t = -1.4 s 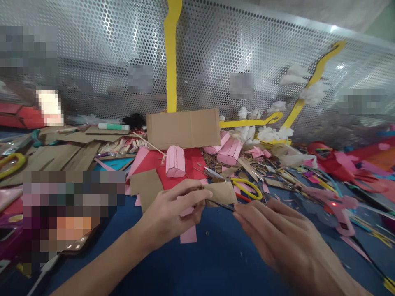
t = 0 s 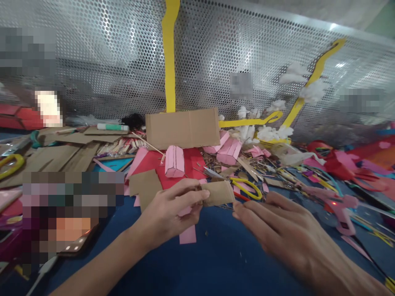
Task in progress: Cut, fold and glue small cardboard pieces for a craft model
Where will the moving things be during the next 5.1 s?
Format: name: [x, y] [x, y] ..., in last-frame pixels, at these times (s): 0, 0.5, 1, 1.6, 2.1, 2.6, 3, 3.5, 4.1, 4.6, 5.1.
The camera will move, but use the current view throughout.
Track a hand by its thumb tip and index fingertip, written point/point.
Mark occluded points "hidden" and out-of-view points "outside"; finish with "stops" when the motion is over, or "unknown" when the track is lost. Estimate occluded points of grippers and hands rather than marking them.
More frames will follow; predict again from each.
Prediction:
small flat cardboard piece: [218, 193] [217, 192] [217, 191] [214, 188] [217, 194] [219, 196] [225, 191] [218, 196] [184, 183] [186, 170] [185, 175]
folded cardboard channel: hidden hidden hidden hidden hidden hidden hidden [200, 201] [208, 202] [180, 204] [173, 227]
slim metal craft knife: hidden hidden [236, 206] [248, 203] [239, 180] [244, 183] [250, 181] [243, 184] [233, 196] [219, 212] [219, 212]
left hand: [196, 201]/[209, 196] [194, 200]/[207, 195] [194, 200]/[206, 195] [194, 199]/[204, 192] [197, 201]/[209, 195] [197, 203]/[211, 197] [197, 204]/[211, 190] [195, 203]/[208, 189] [211, 213]/[208, 201] [183, 169]/[183, 176] [189, 174]/[182, 181]
right hand: [257, 215]/[234, 216] [258, 208]/[237, 215] [261, 211]/[239, 217] [264, 212]/[257, 215] [226, 188]/[232, 202] [226, 191]/[232, 206] [232, 189]/[240, 205] [226, 192]/[233, 207] [220, 205]/[218, 216] [241, 192]/[234, 182] [255, 194]/[245, 183]

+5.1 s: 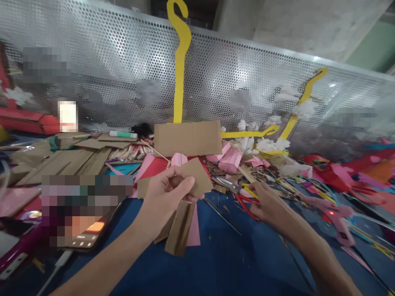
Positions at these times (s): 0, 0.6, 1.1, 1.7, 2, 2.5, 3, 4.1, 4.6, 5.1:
small flat cardboard piece: [194, 178] [189, 173] [188, 171] [184, 166] [177, 160] [173, 160] [176, 162] stops
red and yellow scissors: [241, 191] [250, 184] [238, 193] [218, 207] [208, 192] [201, 207] [203, 208] [201, 207] [200, 206] [199, 203]
left hand: [197, 176]/[191, 183] [198, 180]/[194, 181] [195, 175]/[192, 175] [193, 173]/[192, 175] [185, 167]/[184, 174] [184, 166]/[183, 167] [187, 169]/[186, 172] [185, 171]/[185, 177] stops
right hand: [256, 202]/[246, 191] [243, 190]/[246, 188] unknown

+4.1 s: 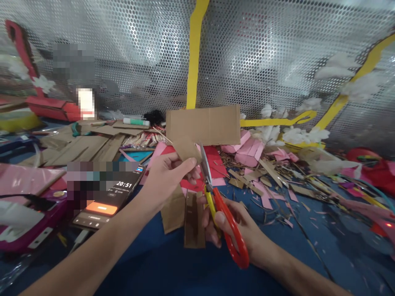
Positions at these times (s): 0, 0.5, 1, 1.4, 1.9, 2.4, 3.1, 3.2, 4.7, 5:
small flat cardboard piece: [187, 151] [187, 151] [189, 152] [181, 145] [182, 153] [194, 159] [195, 163] [197, 164] [194, 167] [194, 167]
red and yellow scissors: [217, 203] [215, 202] [215, 198] [223, 196] [222, 196] [223, 196] [220, 203] [221, 203] [216, 204] [216, 203]
left hand: [199, 160]/[199, 167] [197, 160]/[197, 167] [201, 159]/[200, 167] [191, 151]/[189, 161] [199, 160]/[190, 153] [199, 160]/[187, 163] [202, 155]/[193, 161] [202, 157]/[194, 163] [199, 158]/[184, 167] [198, 158]/[185, 166]
right hand: [214, 212]/[199, 206] [214, 214]/[201, 208] [212, 209]/[201, 211] [219, 212]/[208, 205] [220, 208]/[207, 204] [219, 210]/[208, 205] [219, 217]/[202, 209] stops

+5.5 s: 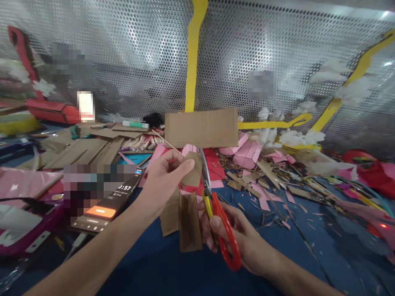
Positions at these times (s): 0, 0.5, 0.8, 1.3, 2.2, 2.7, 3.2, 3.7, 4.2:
small flat cardboard piece: [192, 169] [193, 170] [193, 166] [197, 165] [210, 184] [217, 193] [219, 191] [223, 191] [225, 187]
folded cardboard channel: [190, 223] [190, 223] [190, 223] [190, 223] [210, 214] [224, 209] [226, 208] [231, 207] [236, 204]
red and yellow scissors: [213, 206] [213, 203] [233, 182] [253, 190] stops
left hand: [196, 161]/[183, 169] [198, 161]/[184, 169] [196, 158]/[189, 164] [198, 168]/[196, 161] [210, 181]/[212, 166] [214, 187]/[219, 173] [215, 188]/[218, 170] [220, 198]/[223, 169] [225, 221]/[232, 182]
right hand: [210, 218]/[199, 214] [210, 216]/[199, 216] [225, 189]/[223, 189] [220, 197]/[218, 194] [224, 213]/[210, 212] [220, 205]/[216, 207] [221, 206]/[217, 207] [227, 203]/[221, 202] [235, 202]/[226, 202]

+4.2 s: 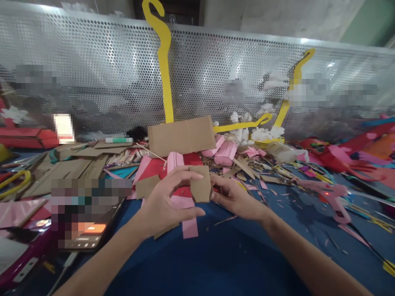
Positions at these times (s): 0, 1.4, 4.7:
small flat cardboard piece: [200, 183] [169, 182] [194, 192]
folded cardboard channel: [210, 196] [195, 202] [208, 203]
left hand: [202, 211]/[202, 178] [174, 163]/[168, 172] [206, 216]/[202, 173]
right hand: [208, 194]/[204, 196] [201, 199]/[201, 202] [204, 203]/[196, 201]

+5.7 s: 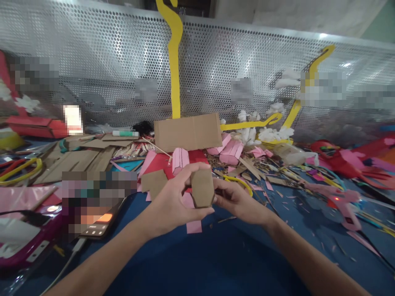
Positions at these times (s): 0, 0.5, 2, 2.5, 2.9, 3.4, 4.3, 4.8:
small flat cardboard piece: [202, 187] [202, 187] [231, 161] [200, 200] [201, 202] [198, 197] [228, 177] [223, 184]
folded cardboard channel: [213, 200] [213, 200] [207, 185] [199, 176] [185, 173] [181, 183] [187, 190] hidden
left hand: [214, 211]/[210, 168] [213, 212]/[210, 169] [204, 196]/[209, 203] [196, 183]/[203, 177] [188, 176]/[188, 162] [186, 189]/[188, 172] [197, 200]/[203, 177] unknown
right hand: [210, 198]/[206, 200] [210, 199]/[206, 200] [231, 165]/[233, 178] [209, 192]/[208, 199] [222, 175]/[217, 176] [201, 205]/[192, 198] [223, 177]/[218, 173] [223, 176]/[220, 180]

